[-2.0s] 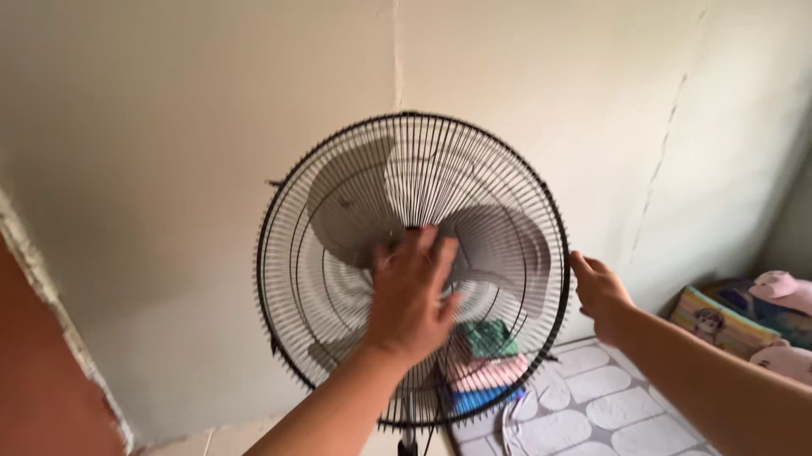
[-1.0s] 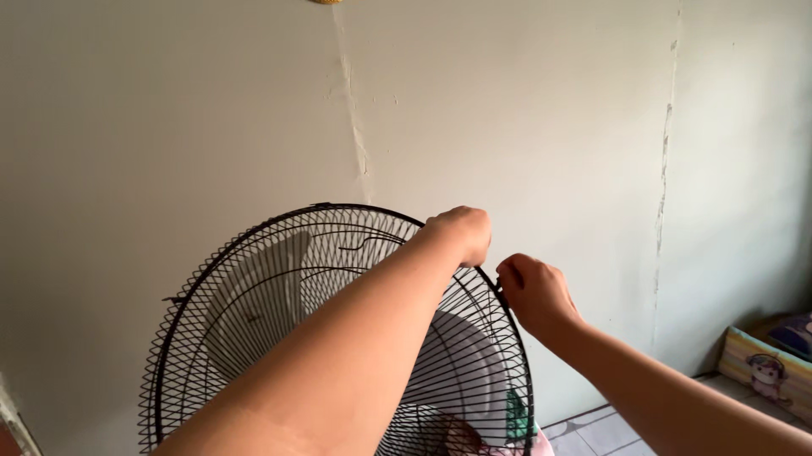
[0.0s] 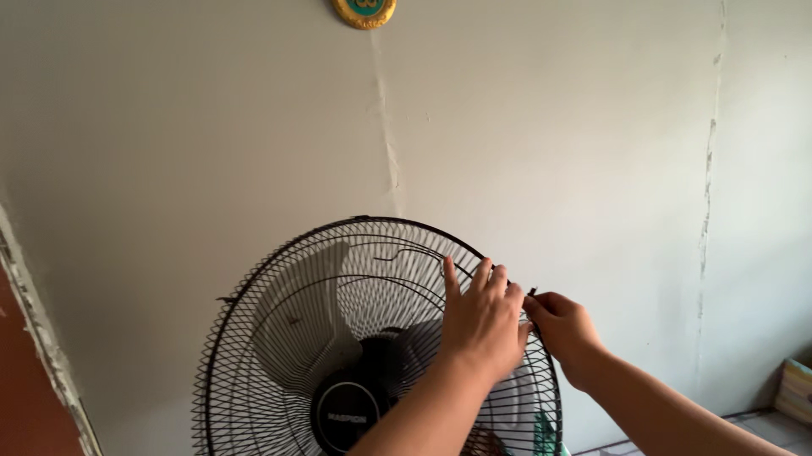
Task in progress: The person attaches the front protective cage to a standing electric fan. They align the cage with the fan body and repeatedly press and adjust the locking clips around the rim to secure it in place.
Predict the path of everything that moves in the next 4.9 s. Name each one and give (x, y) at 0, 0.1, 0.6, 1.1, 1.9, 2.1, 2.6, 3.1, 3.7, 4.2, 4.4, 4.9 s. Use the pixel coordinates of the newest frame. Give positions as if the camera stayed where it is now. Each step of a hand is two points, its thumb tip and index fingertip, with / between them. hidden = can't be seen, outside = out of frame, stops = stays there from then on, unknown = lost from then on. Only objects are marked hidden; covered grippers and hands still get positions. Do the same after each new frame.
black wire front fan cage: (348, 415) (347, 421) (355, 420) (354, 414) (353, 416) (355, 413) (353, 414) (318, 418) (295, 419) (341, 397) (346, 406) (353, 412)
left hand: (525, 325)/(509, 293) (527, 332)/(512, 286) (547, 323)/(506, 248) (545, 326)/(504, 255) (546, 327)/(505, 256) (546, 326)/(508, 251) (544, 321)/(503, 251) (532, 396)/(511, 323) outside outside outside outside
right hand: (529, 300)/(524, 307) (529, 302)/(531, 302) (544, 300)/(553, 289) (539, 292)/(536, 282) (537, 301)/(527, 289) (539, 299)/(530, 287) (541, 300)/(525, 284) outside/(568, 449) outside outside/(548, 448) outside/(542, 455) outside/(551, 452)

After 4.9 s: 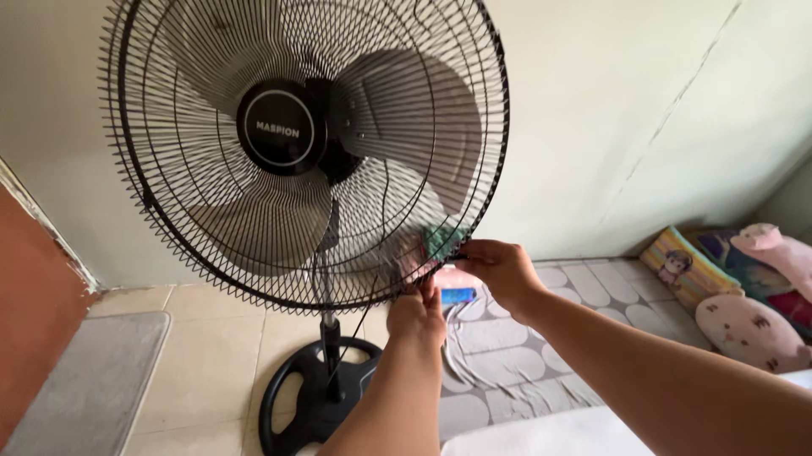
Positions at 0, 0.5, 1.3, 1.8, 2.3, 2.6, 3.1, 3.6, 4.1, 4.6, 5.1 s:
black wire front fan cage: (278, 129) (274, 122) (290, 115) (284, 116) (273, 126) (264, 101) (264, 101) (242, 101) (222, 105) (251, 115) (267, 129)
left hand: (411, 287)/(414, 278) (405, 285)/(409, 270) (406, 284)/(415, 268) (407, 283)/(412, 266) (399, 291)/(401, 278) (324, 309)/(336, 301) (214, 255)/(221, 253) (231, 249)/(236, 240) (180, 145)/(192, 146) (190, 65)/(193, 71) (202, 66)/(209, 67)
right hand: (463, 265)/(459, 252) (461, 251)/(459, 245) (469, 249)/(466, 247) (467, 246)/(465, 245) (433, 277)/(440, 258) (466, 249)/(493, 231) (254, 210)/(203, 172) (188, 185)/(155, 152) (174, 62)/(167, 21) (172, 19)/outside (176, 18)/(217, 24)

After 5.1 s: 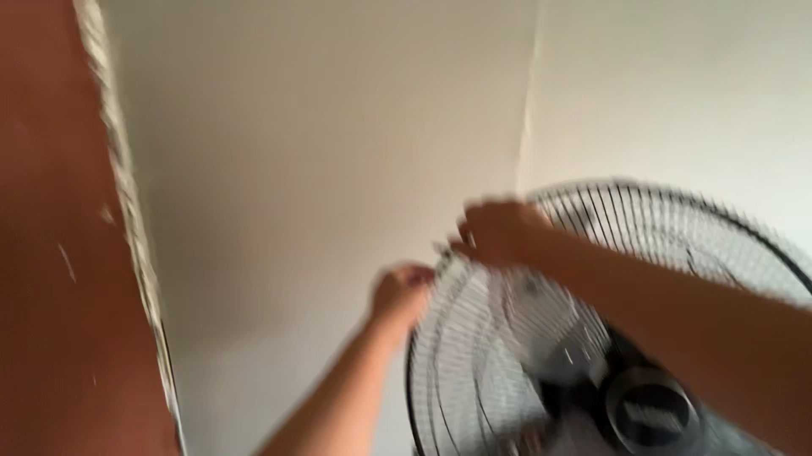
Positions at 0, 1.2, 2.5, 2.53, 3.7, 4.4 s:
black wire front fan cage: (652, 413) (633, 405) (637, 407) (636, 407) (643, 408) (625, 393)
left hand: (437, 273)/(436, 271) (441, 254)/(441, 270) (437, 247)/(445, 246) (437, 252)/(443, 248) (442, 287)/(441, 281) (440, 284)/(441, 278)
right hand: (447, 246)/(465, 241) (461, 241)/(475, 240) (463, 239)/(474, 237) (462, 239)/(473, 236) (464, 229)/(472, 233) (455, 253)/(450, 255)

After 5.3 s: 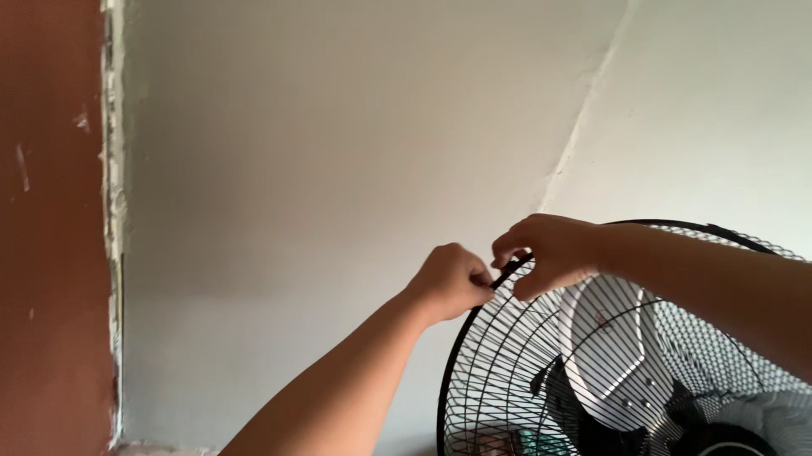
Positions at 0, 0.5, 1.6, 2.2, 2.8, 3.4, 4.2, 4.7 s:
black wire front fan cage: (717, 443) outside outside outside outside outside outside outside
left hand: (488, 298)/(485, 290) (433, 397)/(448, 398) outside outside outside/(446, 455) outside/(438, 451) outside/(444, 447) outside
right hand: (520, 294)/(499, 271) (519, 274)/(503, 248) (449, 372)/(461, 367) (448, 371)/(460, 365) (447, 362)/(463, 359) (447, 365)/(463, 362) (450, 364)/(467, 362) (445, 364)/(460, 359)

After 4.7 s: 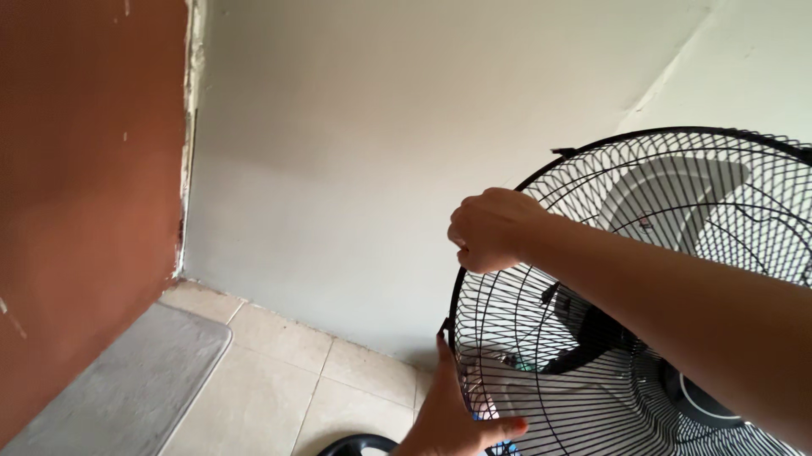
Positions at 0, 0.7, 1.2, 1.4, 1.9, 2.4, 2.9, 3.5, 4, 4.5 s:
black wire front fan cage: (710, 390) (708, 369) (739, 366) (738, 363) (726, 361) (718, 341) (680, 364) (700, 399) (693, 400) (702, 403)
left hand: (523, 419)/(437, 334) (503, 358)/(459, 338) (509, 365)/(472, 347) (506, 363)/(471, 345) (507, 362)/(471, 344) (483, 358)/(424, 318) (479, 219)/(464, 197) (526, 166)/(523, 193) (529, 178)/(524, 200) (519, 193)/(511, 205)
right hand: (467, 252)/(481, 252) (453, 349)/(439, 316) (499, 369)/(448, 315) (493, 367)/(451, 322) (480, 367)/(470, 330) (448, 359)/(444, 327) (738, 127)/(744, 104) (753, 148)/(761, 174) (565, 143)/(577, 159) (549, 159)/(561, 182)

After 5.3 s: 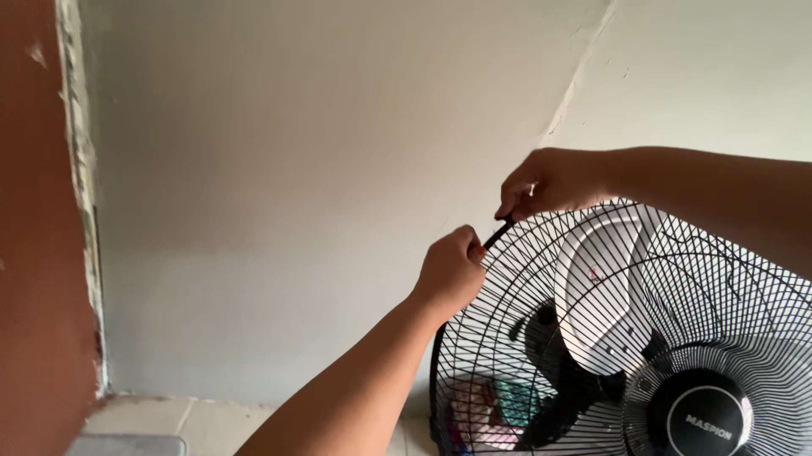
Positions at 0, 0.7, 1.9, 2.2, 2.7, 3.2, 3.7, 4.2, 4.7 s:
black wire front fan cage: (707, 426) (701, 425) (701, 424) (700, 422) (693, 410) (696, 416) (699, 419) stops
left hand: (476, 250)/(477, 256) (472, 260)/(475, 255) (506, 235)/(498, 236) (493, 232)/(497, 236) (496, 222)/(496, 215) (499, 214)/(501, 217) (503, 208)/(506, 203) (500, 212)/(502, 206) (491, 238)/(483, 246)
right hand: (510, 219)/(499, 220) (507, 216)/(500, 219) (521, 210)/(520, 216) (520, 211)/(519, 216) (509, 206)/(502, 201) (512, 209)/(504, 206) (516, 210)/(512, 206) (516, 212)/(513, 207) (507, 215)/(501, 212)

